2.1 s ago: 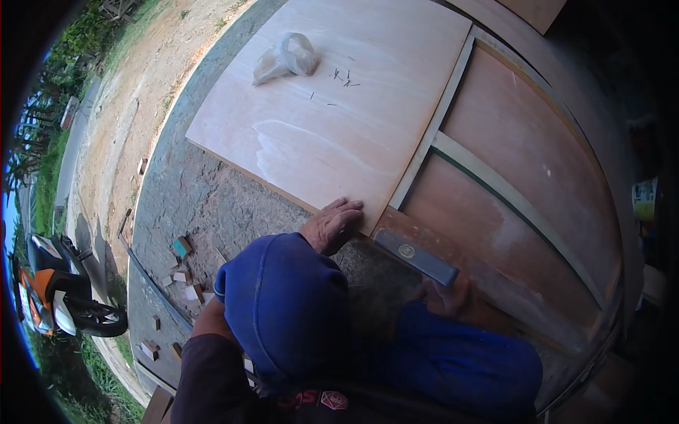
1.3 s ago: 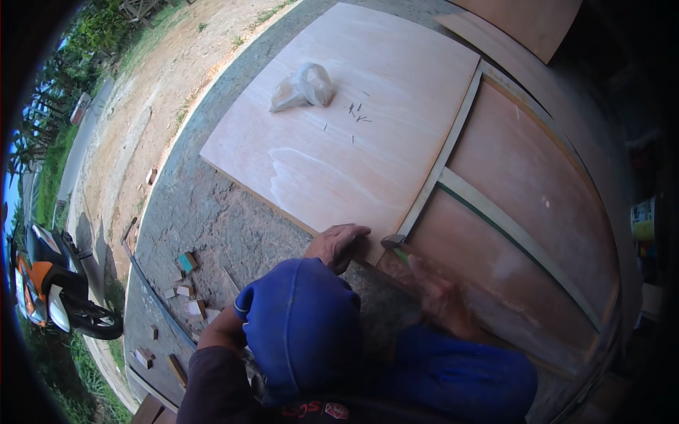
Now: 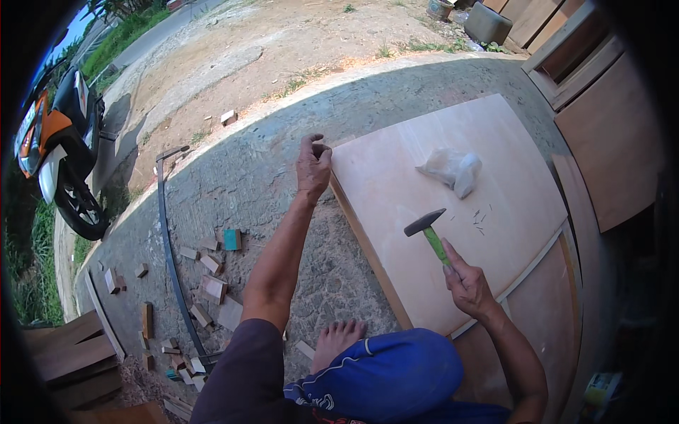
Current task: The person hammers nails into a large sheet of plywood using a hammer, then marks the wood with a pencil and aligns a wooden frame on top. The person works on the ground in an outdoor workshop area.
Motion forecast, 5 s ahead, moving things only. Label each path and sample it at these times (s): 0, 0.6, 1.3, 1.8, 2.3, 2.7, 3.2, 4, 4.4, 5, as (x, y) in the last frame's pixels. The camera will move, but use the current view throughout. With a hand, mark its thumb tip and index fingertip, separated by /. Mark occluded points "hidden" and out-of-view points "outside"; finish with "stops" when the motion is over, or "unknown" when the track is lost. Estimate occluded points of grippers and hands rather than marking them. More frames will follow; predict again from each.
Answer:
green-handled hammer: (435, 243) (354, 165) (357, 164) (347, 167) (337, 153) (334, 163) (456, 213) (536, 254) (520, 257) (532, 265)
left hand: (326, 150)/(324, 141) (329, 160)/(320, 152) (331, 164)/(316, 153) (337, 171)/(323, 154) (335, 176)/(315, 162) (334, 176)/(313, 165) (425, 214)/(424, 208) (470, 203)/(466, 200) (446, 204)/(450, 198) (474, 197)/(475, 195)
right hand: (447, 269)/(446, 240) (367, 198)/(366, 167) (363, 193)/(367, 163) (358, 203)/(360, 170) (353, 191)/(351, 156) (352, 200)/(345, 164) (467, 248)/(468, 217) (528, 279)/(541, 256) (514, 280)/(527, 256) (523, 290)/(535, 268)

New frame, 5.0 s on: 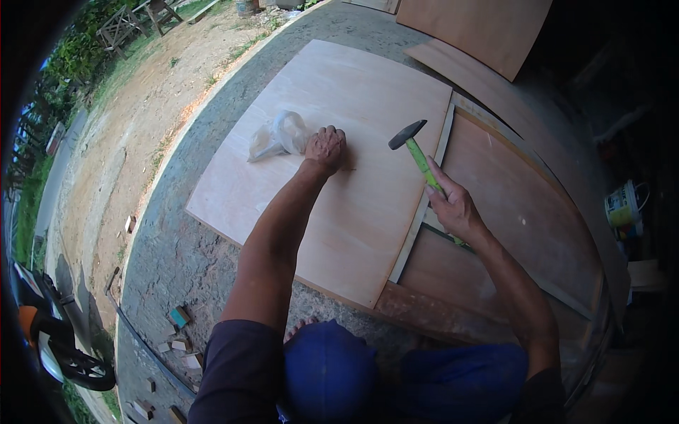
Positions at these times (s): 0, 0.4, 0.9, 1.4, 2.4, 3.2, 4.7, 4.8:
green-handled hammer: (421, 161) (360, 241) (330, 254) (301, 257) (298, 267) (381, 210) (359, 277) (354, 278)
left hand: (334, 143)/(335, 140) (259, 222)/(261, 216) (279, 256)/(277, 249) (284, 257)/(273, 254) (265, 249)/(241, 240) (316, 166)/(316, 164) (321, 279)/(309, 273) (324, 278)/(312, 272)
right hand: (429, 191)/(430, 161) (376, 271)/(372, 237) (350, 283)/(343, 249) (337, 281)/(314, 255) (332, 288)/(305, 265) (384, 238)/(390, 209) (378, 304)/(372, 275) (378, 305)/(369, 276)

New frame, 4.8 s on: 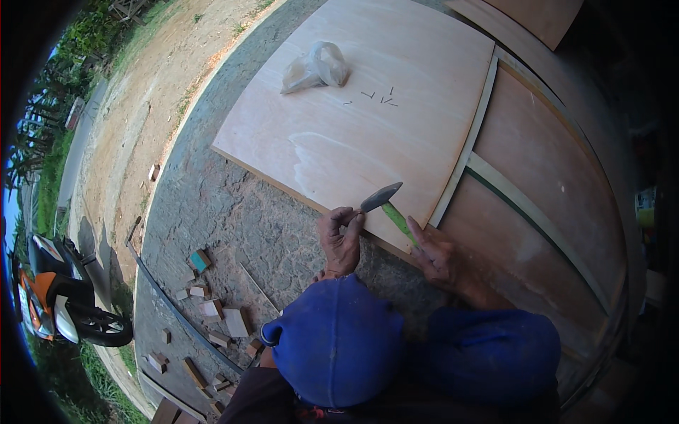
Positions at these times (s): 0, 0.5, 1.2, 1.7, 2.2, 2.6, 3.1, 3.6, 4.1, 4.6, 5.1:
green-handled hammer: (395, 217) (383, 220) (386, 242) (450, 175) (451, 157) (356, 133) (275, 156) (267, 161) (265, 163) (421, 103) (482, 165)
left hand: (360, 219)/(347, 211) (354, 219)/(345, 208) (335, 209)/(323, 196) (379, 125)/(380, 119) (321, 124)/(319, 119) (267, 167)/(259, 167) (270, 165)/(265, 168) (287, 176)/(253, 176) (285, 178)/(255, 178) (341, 114)/(337, 111) (337, 111)/(336, 108)
right hand: (417, 250)/(411, 216) (424, 251)/(402, 222) (418, 253)/(398, 231) (453, 214)/(461, 181) (461, 198)/(461, 159) (389, 164)/(371, 126) (313, 184)/(289, 152) (308, 183)/(278, 153) (310, 192)/(280, 164) (450, 138)/(437, 105) (493, 197)/(491, 163)

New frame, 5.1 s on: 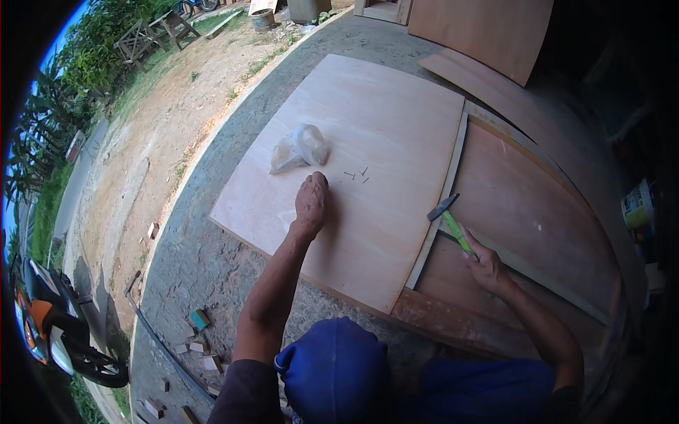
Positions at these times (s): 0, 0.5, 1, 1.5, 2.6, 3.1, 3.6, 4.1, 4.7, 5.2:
green-handled hammer: (454, 228) (439, 232) (430, 201) (450, 242) (426, 263) (427, 264) (429, 260) (452, 259) (441, 251) (440, 253)
left hand: (321, 187)/(320, 184) (227, 406)/(228, 403) (325, 200)/(325, 194) (338, 186)/(337, 183) (342, 180)/(343, 175) (335, 138)/(327, 136) (350, 156)/(354, 155) (410, 244)/(409, 238) stops
right hand: (466, 255)/(463, 224) (454, 260)/(448, 231) (444, 232)/(443, 200) (452, 276)/(460, 245) (429, 290)/(437, 263) (429, 289)/(437, 263) (430, 291)/(440, 263) (448, 291)/(459, 264) (451, 290)/(457, 257) (454, 286)/(456, 253)

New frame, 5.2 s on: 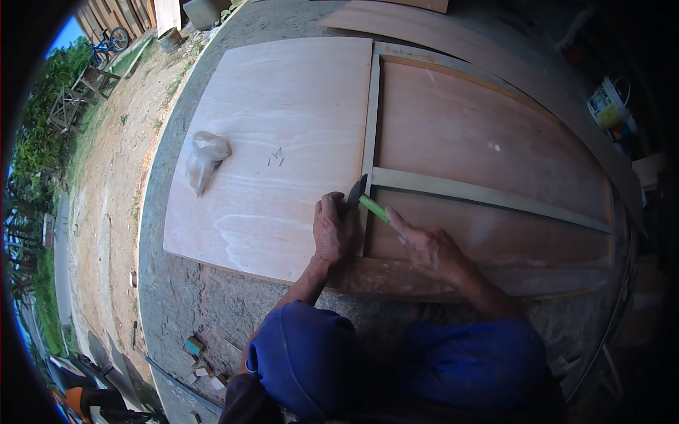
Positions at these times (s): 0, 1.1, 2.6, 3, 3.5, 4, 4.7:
green-handled hammer: (375, 208) (368, 218) (400, 173) (410, 166) (384, 147) (372, 133) (374, 151)
left hand: (348, 212)/(340, 197) (336, 210)/(331, 193) (337, 149)/(340, 147) (346, 147)/(345, 145) (353, 146)/(349, 136) (350, 149)/(347, 132) (338, 151)/(338, 134)
right hand: (404, 238)/(392, 202) (409, 247)/(388, 220) (411, 209)/(415, 174) (417, 203)/(421, 171) (400, 180)/(398, 147) (402, 172)/(393, 139) (401, 183)/(390, 150)

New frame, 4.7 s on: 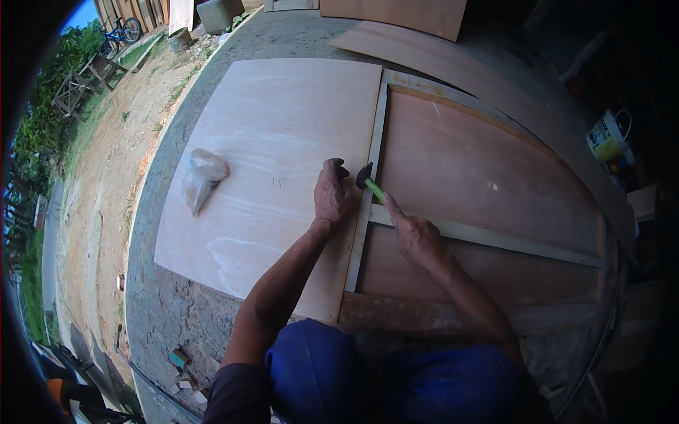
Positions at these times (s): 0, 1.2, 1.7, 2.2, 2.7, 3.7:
green-handled hammer: (375, 189) (405, 175) (411, 176) (405, 140) (380, 119) (386, 120)
left hand: (338, 182)/(339, 165) (274, 178)/(265, 180) (343, 143)/(338, 133) (362, 138)/(356, 130) (363, 136)/(353, 128) (348, 142)/(345, 126)
right hand: (398, 222)/(391, 189) (406, 204)/(413, 177) (411, 205)/(420, 178) (418, 178)/(418, 143) (402, 163)/(398, 128) (399, 164)/(400, 129)

